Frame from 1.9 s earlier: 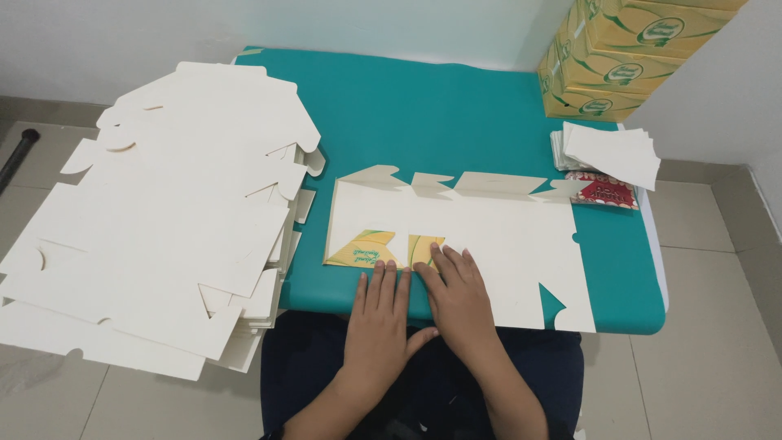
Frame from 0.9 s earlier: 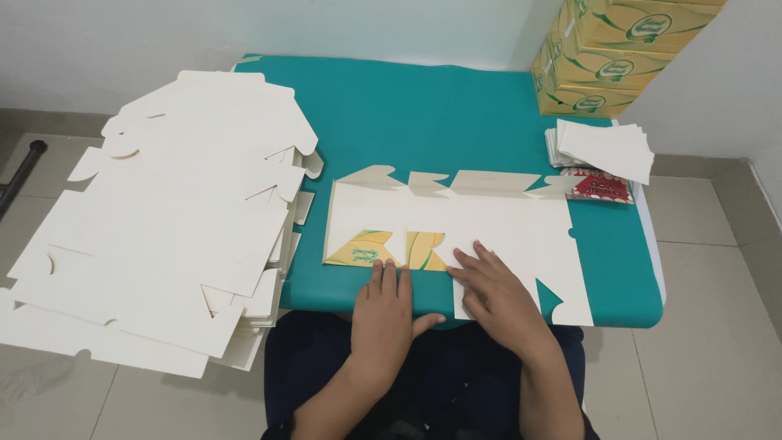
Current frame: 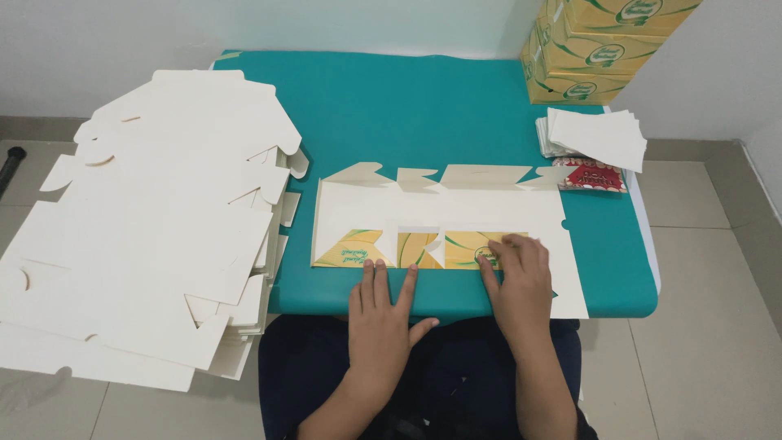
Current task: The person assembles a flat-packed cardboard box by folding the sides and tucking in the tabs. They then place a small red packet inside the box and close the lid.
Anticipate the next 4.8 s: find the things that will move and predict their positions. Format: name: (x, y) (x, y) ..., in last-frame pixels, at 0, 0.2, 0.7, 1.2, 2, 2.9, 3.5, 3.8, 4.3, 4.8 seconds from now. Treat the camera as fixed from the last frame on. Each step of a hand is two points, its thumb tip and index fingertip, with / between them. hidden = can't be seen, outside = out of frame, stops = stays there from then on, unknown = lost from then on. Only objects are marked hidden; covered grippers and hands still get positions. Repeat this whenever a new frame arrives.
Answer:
yellow and white cardboard snack box: (447, 221) (445, 222) (446, 219) (444, 219) (445, 217) (448, 217) (444, 217) (438, 210) (436, 159) (429, 168)
left hand: (439, 321)/(414, 263) (439, 317)/(413, 265) (472, 324)/(457, 273) (483, 320)/(460, 264) (482, 321)/(461, 265) (489, 325)/(466, 270) (527, 222)/(493, 177) (494, 260)/(491, 191) (459, 202)/(466, 193) (462, 205)/(462, 194)
right hand: (481, 257)/(492, 245) (460, 274)/(463, 270) (460, 274)/(458, 264) (518, 279)/(515, 266) (565, 269)/(605, 239) (555, 274)/(581, 249) (562, 277)/(581, 265) (545, 260)/(542, 250) (514, 205)/(511, 190) (530, 200)/(522, 189)

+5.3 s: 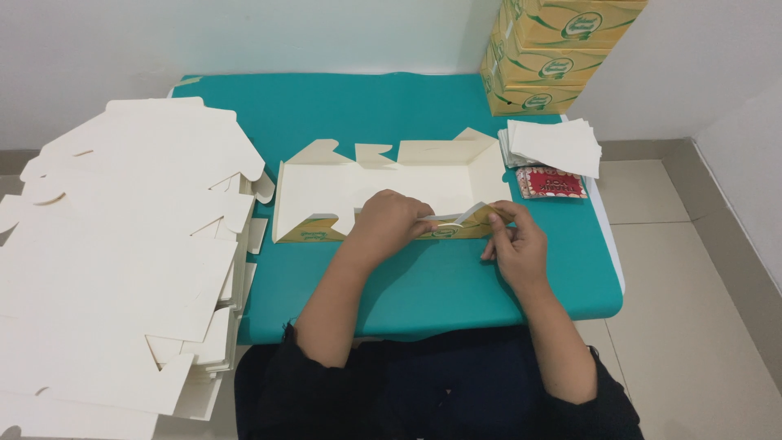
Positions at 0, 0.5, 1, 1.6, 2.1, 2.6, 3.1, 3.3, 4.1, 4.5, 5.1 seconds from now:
yellow and white cardboard snack box: (396, 189) (387, 189) (387, 190) (384, 194) (389, 184) (399, 180) (401, 181) (402, 182) (411, 186) (399, 189) (413, 166)
left hand: (429, 228)/(428, 218) (431, 226)/(430, 217) (443, 227)/(441, 221) (359, 248)/(351, 232) (402, 225)/(394, 227) (419, 220)/(418, 218) (427, 223)/(430, 222) (430, 225)/(431, 222) (385, 228)/(393, 220) (444, 263)/(417, 224) (373, 229)/(376, 225)
right hand: (495, 217)/(490, 208) (471, 225)/(461, 215) (468, 226)/(463, 214) (462, 232)/(457, 212) (458, 232)/(456, 214) (459, 232)/(457, 215) (458, 233)/(455, 219) (466, 228)/(456, 219) (496, 226)/(475, 205) (463, 235)/(445, 215) (446, 212)/(443, 214)

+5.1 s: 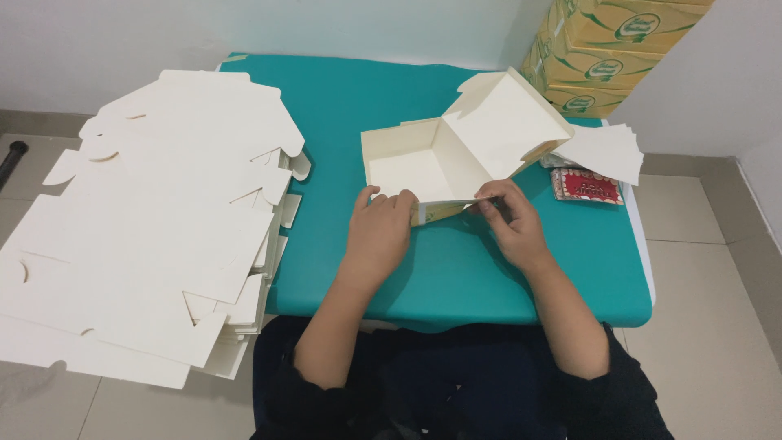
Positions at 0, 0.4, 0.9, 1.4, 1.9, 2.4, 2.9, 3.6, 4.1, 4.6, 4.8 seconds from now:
yellow and white cardboard snack box: (452, 153) (452, 153) (465, 156) (476, 163) (477, 162) (475, 162) (471, 162) (471, 161) (474, 161) (455, 186) (450, 187)
left hand: (405, 213)/(408, 209) (414, 214)/(421, 206) (429, 219)/(438, 210) (431, 219)/(442, 202) (430, 218)/(441, 205) (430, 218)/(434, 208) (414, 206)/(413, 203) (424, 211)/(423, 209) (431, 218)/(431, 214) (350, 179)/(363, 162) (395, 190)/(388, 169)
right hand: (481, 201)/(478, 203) (471, 206)/(468, 206) (469, 212)/(468, 208) (481, 210)/(481, 207) (467, 212)/(465, 207) (460, 219)/(444, 204) (457, 220)/(442, 202) (457, 221)/(442, 205) (456, 222)/(445, 207) (502, 210)/(494, 223) (502, 217)/(488, 216)

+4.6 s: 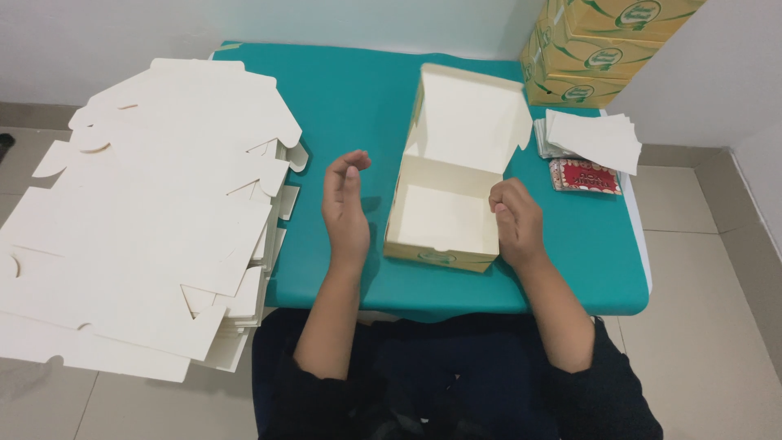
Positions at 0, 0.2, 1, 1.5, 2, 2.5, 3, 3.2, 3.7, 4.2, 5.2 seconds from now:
white paper napkin: (594, 141) (594, 141) (599, 132) (624, 99) (417, 217) (425, 214) (440, 211) stops
small red thank-you packet: (586, 176) (586, 176) (586, 176) (586, 176) (586, 176) (586, 176) (586, 172) (587, 174) (584, 142) (440, 231) (440, 229)
left hand: (349, 171)/(362, 154) (394, 182)/(386, 161) (396, 205)/(399, 168) (402, 200)/(393, 168) (391, 204)/(395, 168) (393, 204)/(396, 168) (396, 204)/(398, 167) (396, 205)/(399, 167) (391, 201)/(394, 166) (394, 205)/(395, 166) (382, 131)/(387, 129)
right hand: (501, 201)/(493, 214) (501, 208)/(488, 208) (560, 143)/(563, 129) (637, 132)/(645, 111) (433, 224)/(427, 215) (442, 221)/(442, 217) (591, 196)/(584, 179) (589, 192)/(583, 181) (593, 170)/(598, 138) (457, 221)/(441, 205) (553, 110)/(503, 125)

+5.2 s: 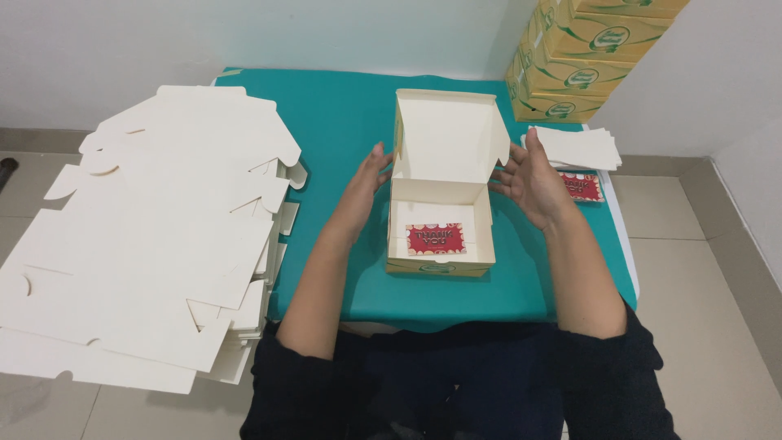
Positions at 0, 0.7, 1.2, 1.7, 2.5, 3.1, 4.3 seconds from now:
yellow and white cardboard snack box: (444, 189) (448, 212) (449, 214) (448, 214) (448, 201) (450, 194) (449, 194)
left hand: (378, 147)/(383, 145) (411, 207)/(397, 159) (412, 210)/(399, 161) (406, 211)/(398, 161) (386, 206)/(407, 173) (416, 214)/(416, 180) (417, 216)/(411, 176)
right hand: (534, 125)/(491, 140) (493, 208)/(503, 169) (495, 211)/(504, 172) (493, 215)/(502, 175) (486, 208)/(488, 177) (487, 221)/(485, 197) (493, 226)/(483, 209)

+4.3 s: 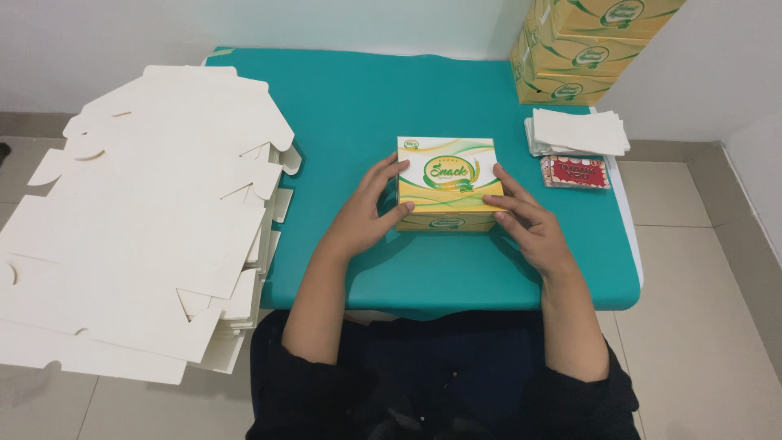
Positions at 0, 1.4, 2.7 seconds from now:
yellow and white cardboard snack box: (448, 183) (458, 164) (487, 64)
left hand: (414, 206)/(409, 164) (424, 211)/(394, 153) (420, 237)/(415, 195)
right hand: (495, 217)/(484, 199) (466, 196)/(445, 176) (490, 94)/(483, 61)

